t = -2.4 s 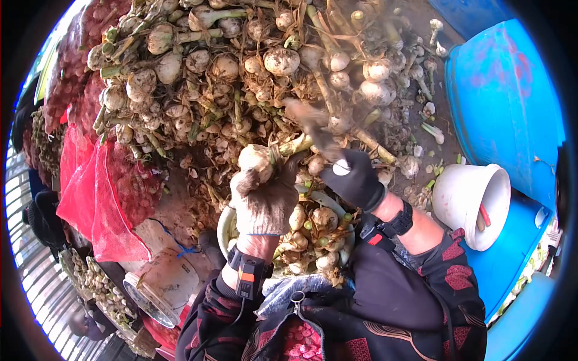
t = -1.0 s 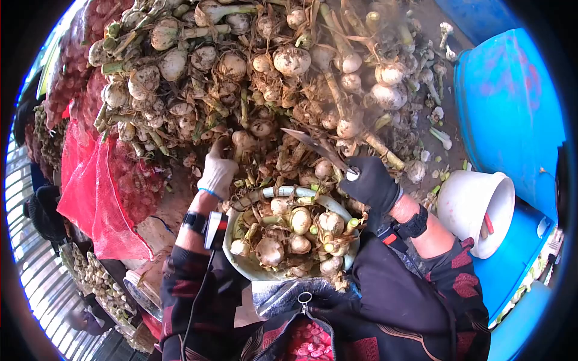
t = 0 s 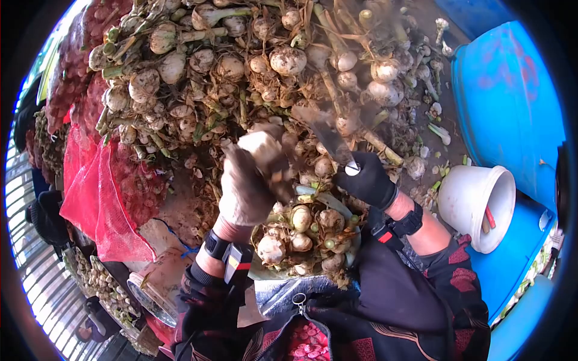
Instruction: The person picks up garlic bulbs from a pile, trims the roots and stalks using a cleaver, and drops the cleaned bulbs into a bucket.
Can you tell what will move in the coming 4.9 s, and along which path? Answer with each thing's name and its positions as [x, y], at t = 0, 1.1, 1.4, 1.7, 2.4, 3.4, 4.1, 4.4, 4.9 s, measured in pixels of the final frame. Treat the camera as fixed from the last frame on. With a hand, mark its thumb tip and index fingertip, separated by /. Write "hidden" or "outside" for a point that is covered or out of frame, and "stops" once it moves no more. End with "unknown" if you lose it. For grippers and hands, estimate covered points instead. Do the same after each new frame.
steel cleaver: [327, 137] [321, 147] [322, 141] [303, 154] [313, 152] [336, 114] [327, 139] [318, 152] [288, 195]
garlic bulb: [260, 148] [280, 269] stops
garlic bulb: hidden [257, 130] [266, 128] [259, 133] [293, 205] [266, 175] [299, 242] stops
garlic bulb: hidden hidden hidden hidden hidden hidden [286, 136] [283, 140] [291, 170]
left hand: [232, 145]/[276, 137] [258, 185]/[265, 167] [273, 130]/[267, 125] [271, 140]/[258, 122] [292, 219]/[300, 185] [280, 177]/[272, 165] [288, 149]/[282, 131] [283, 157]/[282, 132] [282, 205]/[282, 171]
right hand: [335, 176]/[342, 170] [340, 186]/[348, 178] [339, 180]/[343, 172] [333, 171]/[343, 166] [341, 167]/[348, 161] [332, 168]/[340, 161] [342, 179]/[347, 167] [341, 174]/[345, 162] [327, 188]/[333, 181]

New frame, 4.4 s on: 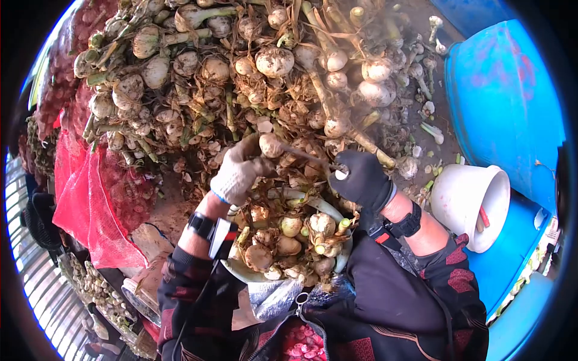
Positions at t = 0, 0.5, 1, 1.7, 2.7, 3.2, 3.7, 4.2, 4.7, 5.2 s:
steel cleaver: [307, 156] [276, 202] [321, 141] [315, 134] [298, 186] [329, 143] [326, 145] [294, 180] [288, 197] [326, 162]
garlic bulb: [271, 144] [279, 176] [300, 197] [294, 187] [286, 214] [265, 238] hidden hidden hidden hidden
garlic bulb: hidden hidden hidden hidden hidden hidden [273, 163] [279, 156] [287, 171] [306, 218]
left hand: [270, 162]/[270, 136] [271, 212]/[270, 176] [305, 224]/[307, 200] [278, 171]/[286, 173] [286, 226]/[292, 230] [274, 231]/[278, 223] [274, 178]/[280, 163] [284, 190]/[286, 157] [288, 212]/[277, 171] [315, 258]/[324, 196]
right hand: [331, 178]/[335, 166] [316, 194]/[322, 187] [323, 193]/[335, 183] [313, 187]/[319, 176] [326, 206]/[332, 197] [345, 187]/[349, 176] [347, 184]/[349, 172] [332, 188]/[339, 179] [325, 204]/[336, 188] [346, 178]/[351, 172]

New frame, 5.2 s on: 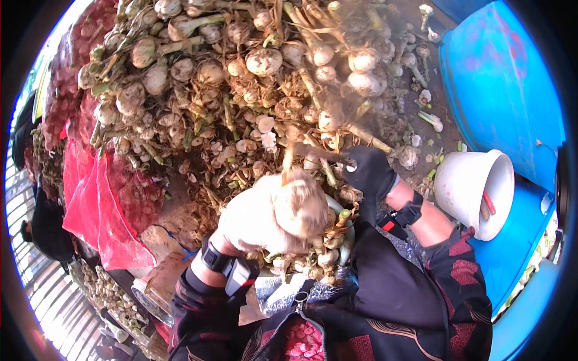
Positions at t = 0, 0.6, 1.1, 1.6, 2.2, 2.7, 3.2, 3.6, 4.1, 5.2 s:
steel cleaver: [321, 153] [308, 209] [362, 141] [333, 149] [334, 151] [332, 146] [301, 193] [333, 150] [368, 105] [328, 148]
garlic bulb: [301, 207] [298, 187] [279, 153] [318, 228] [324, 217] stops
garlic bulb: hidden hidden hidden hidden [278, 133] [281, 124] [301, 161] [320, 203] [353, 171] [276, 251]
left hand: [306, 242]/[313, 182] [296, 218]/[296, 185] [230, 172]/[308, 150] [317, 235]/[342, 223] [299, 187]/[291, 163] [282, 145]/[275, 119] [288, 195]/[292, 179] [321, 251]/[320, 174] [313, 163]/[283, 124] [266, 205]/[271, 176]
right hand: [341, 168]/[346, 162] [335, 202]/[339, 188] [349, 212]/[346, 194] [355, 198]/[355, 184] [353, 187]/[359, 177] [357, 176]/[365, 169] [336, 199]/[349, 182] [351, 174]/[360, 165] [353, 171]/[361, 161] [348, 185]/[353, 174]

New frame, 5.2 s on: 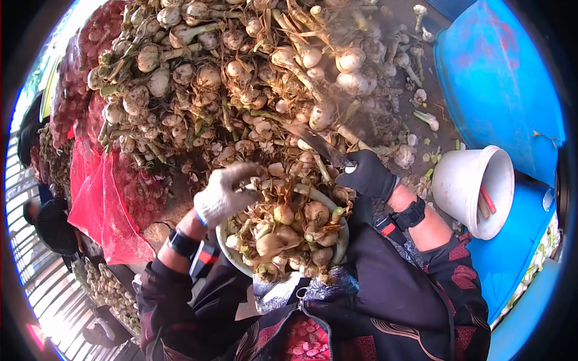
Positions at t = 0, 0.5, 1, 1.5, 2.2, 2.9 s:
steel cleaver: [318, 145] [324, 145] [284, 164] [281, 192] [295, 181] [319, 133]
garlic bulb: hidden [256, 167] [274, 143] [284, 168] [253, 133] [271, 167]
left hand: [257, 198]/[262, 171] [256, 173]/[257, 162] [261, 169]/[263, 137] [267, 209]/[273, 187] [214, 136]/[275, 131] [259, 161]/[271, 152]
right hand: [338, 181]/[343, 170] [338, 180]/[346, 170] [320, 174]/[327, 163] [319, 188]/[328, 177] [331, 188]/[341, 186] [330, 168]/[335, 165]

